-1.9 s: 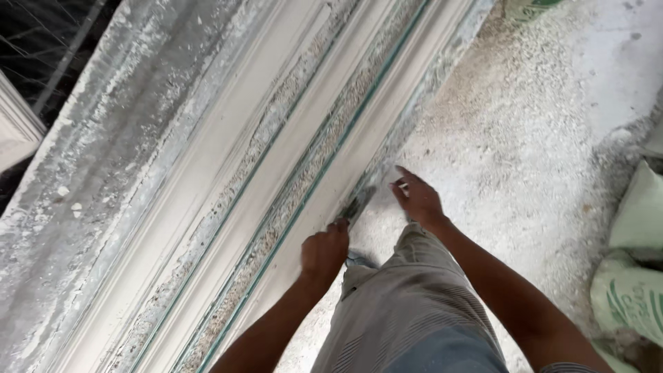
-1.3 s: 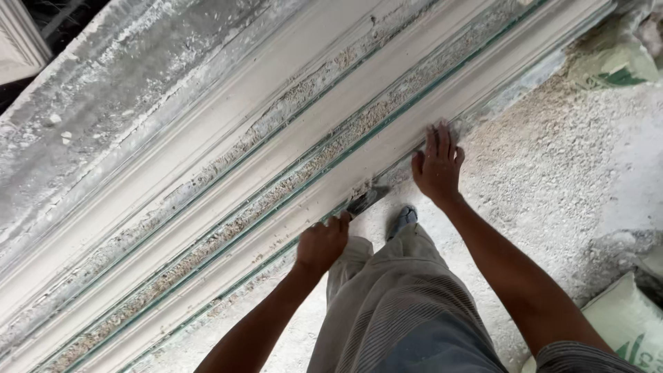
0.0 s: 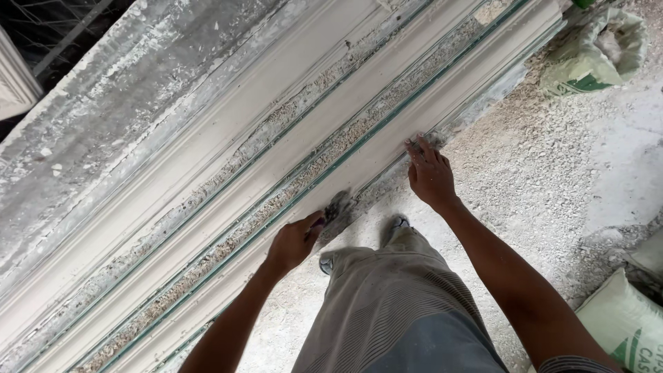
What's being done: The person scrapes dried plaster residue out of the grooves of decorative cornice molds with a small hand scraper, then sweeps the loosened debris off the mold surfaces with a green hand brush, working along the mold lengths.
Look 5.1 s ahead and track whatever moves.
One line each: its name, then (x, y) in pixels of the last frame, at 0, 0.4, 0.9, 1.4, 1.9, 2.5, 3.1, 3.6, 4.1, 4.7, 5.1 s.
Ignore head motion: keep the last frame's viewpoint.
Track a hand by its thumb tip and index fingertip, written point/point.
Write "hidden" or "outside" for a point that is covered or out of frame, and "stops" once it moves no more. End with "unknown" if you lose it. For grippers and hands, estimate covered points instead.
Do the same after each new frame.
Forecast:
purple-handled metal scraper: (331, 216) (358, 202) (398, 166) (423, 140) (433, 129) (427, 137) (424, 138) (440, 126) (442, 127) (419, 156) (439, 135)
left hand: (326, 225)/(327, 209) (341, 221)/(341, 204) (387, 186)/(385, 167) (415, 158)/(416, 141) (425, 138)/(422, 133) (414, 151)/(412, 138) (413, 155)/(411, 143) (422, 146)/(419, 134) (420, 151)/(426, 130) (396, 178)/(406, 156) (423, 155)/(429, 135)
right hand: (413, 165)/(406, 143) (415, 167)/(409, 144) (452, 165)/(450, 153) (462, 155)/(460, 150) (457, 119)/(491, 90) (484, 102)/(518, 75) (476, 106)/(509, 82) (477, 101)/(507, 78) (478, 108)/(505, 81) (488, 107)/(495, 88) (517, 64)/(512, 65)

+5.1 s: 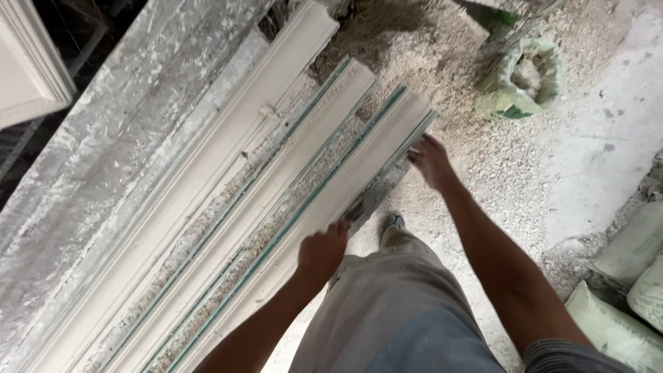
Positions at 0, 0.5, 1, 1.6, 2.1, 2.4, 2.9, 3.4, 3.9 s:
purple-handled metal scraper: (354, 213) (366, 197) (394, 164) (437, 117) (444, 112) (368, 232) (257, 341) outside outside
left hand: (341, 237)/(345, 215) (353, 214)/(355, 200) (386, 178)/(381, 177) (416, 145)/(414, 145) (428, 143)/(424, 132) (372, 242)/(371, 229) (286, 331)/(283, 327) outside outside
right hand: (416, 135)/(417, 130) (406, 137)/(396, 134) (405, 135)/(393, 135) (404, 145)/(400, 136) (438, 156)/(441, 164) (458, 138)/(453, 130) (310, 173)/(307, 176) outside outside

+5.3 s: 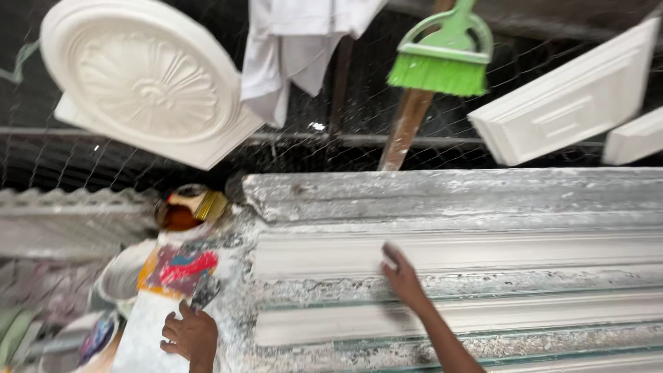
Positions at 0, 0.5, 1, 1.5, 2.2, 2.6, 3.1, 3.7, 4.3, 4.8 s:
purple-handled metal scraper: (201, 298) (194, 311) stops
green hand brush: (443, 54) (435, 45) (470, 102) outside (236, 291) (385, 314) (377, 322) (326, 352) (371, 371) (376, 360)
left hand: (200, 309)/(181, 300) (314, 218)/(302, 201) (319, 251)/(311, 235) (296, 353)/(297, 364) (244, 303)/(231, 282) (372, 304)/(368, 282) (351, 310)/(339, 291) (328, 359)/(306, 335) outside/(334, 343) (383, 369)/(356, 348)
right hand: (383, 263)/(387, 243) (467, 52)/(469, 52) (489, 99)/(491, 89) (340, 349)/(334, 338) (382, 309)/(382, 295) (387, 309)/(391, 292) (388, 306)/(390, 290) (394, 358)/(390, 335) (418, 358)/(421, 336) (446, 355)/(445, 335)

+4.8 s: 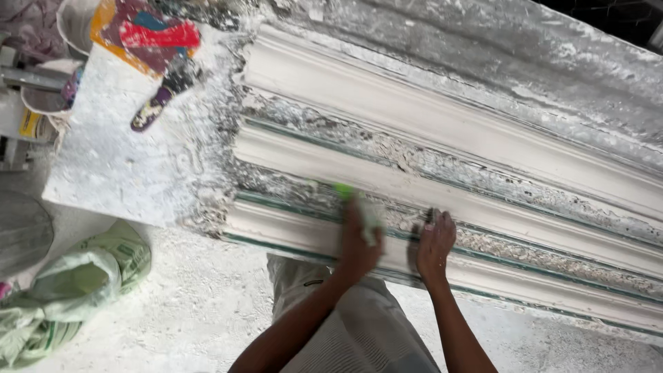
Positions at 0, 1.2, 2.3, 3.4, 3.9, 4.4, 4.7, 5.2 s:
green hand brush: (360, 210) (462, 229) (458, 185) (407, 207) (382, 207) (381, 207) (507, 259) (448, 250)
left hand: (365, 222)/(345, 195) (447, 211)/(439, 182) (461, 183)/(441, 160) (432, 194)/(402, 171) (403, 209)/(378, 188) (396, 215)/(374, 203) (495, 249)/(484, 221) (439, 238)/(424, 210)
right hand: (430, 229)/(438, 212) (478, 242)/(494, 225) (524, 251)/(540, 239) (539, 226)/(545, 210) (525, 233)/(529, 213) (518, 231)/(521, 213) (518, 227)/(518, 209) (492, 242)/(488, 234)

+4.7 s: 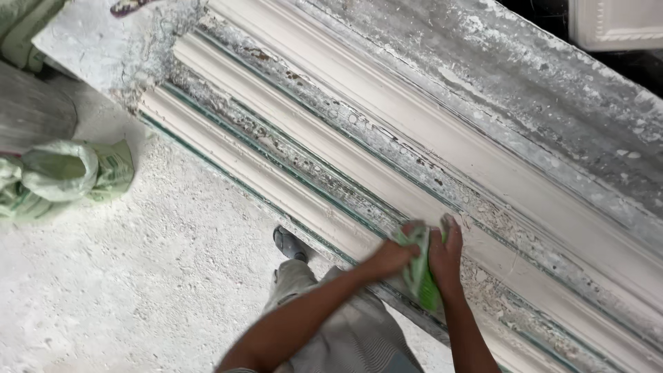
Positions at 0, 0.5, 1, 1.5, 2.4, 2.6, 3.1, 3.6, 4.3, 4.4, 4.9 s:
green hand brush: (420, 265) (352, 223) (137, 54) (140, 119) (199, 122) (355, 262) (322, 245) (299, 199) (355, 278) (425, 343) (352, 219)
left hand: (409, 249)/(410, 220) (346, 208)/(340, 177) (142, 72)/(145, 59) (131, 112)/(141, 101) (207, 117)/(198, 96) (347, 230)/(352, 210) (314, 251)/(305, 230) (314, 209)/(303, 185) (352, 284)/(341, 252) (415, 339)/(415, 304) (361, 223)/(340, 194)
right hand: (436, 229)/(447, 216) (404, 235)/(408, 231) (321, 223)/(326, 222) (313, 238)/(318, 237) (380, 312)/(383, 305) (378, 299)/(386, 290) (425, 351)/(416, 339) outside/(465, 362) outside/(457, 364) (477, 365)/(452, 350) (520, 370)/(507, 361)

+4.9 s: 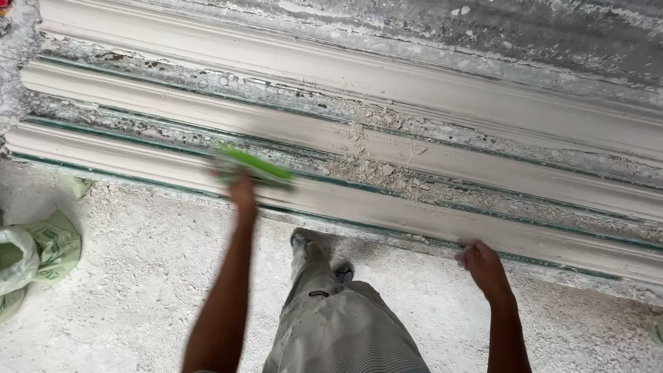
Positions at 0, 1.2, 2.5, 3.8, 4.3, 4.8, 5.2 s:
green hand brush: (252, 169) (264, 114) (369, 126) (428, 145) (492, 185) (450, 191) (338, 172)
left hand: (259, 168)/(231, 151) (259, 120)/(245, 106) (352, 123)/(345, 92) (412, 149)/(402, 126) (470, 181)/(455, 163) (442, 196)/(424, 166) (364, 170)/(328, 153)
right hand: (464, 244)/(456, 244) (455, 204)/(465, 191) (478, 210)/(482, 202) (514, 160)/(516, 149) (529, 160)/(524, 151) (501, 178)/(503, 165) (516, 195)/(510, 195)

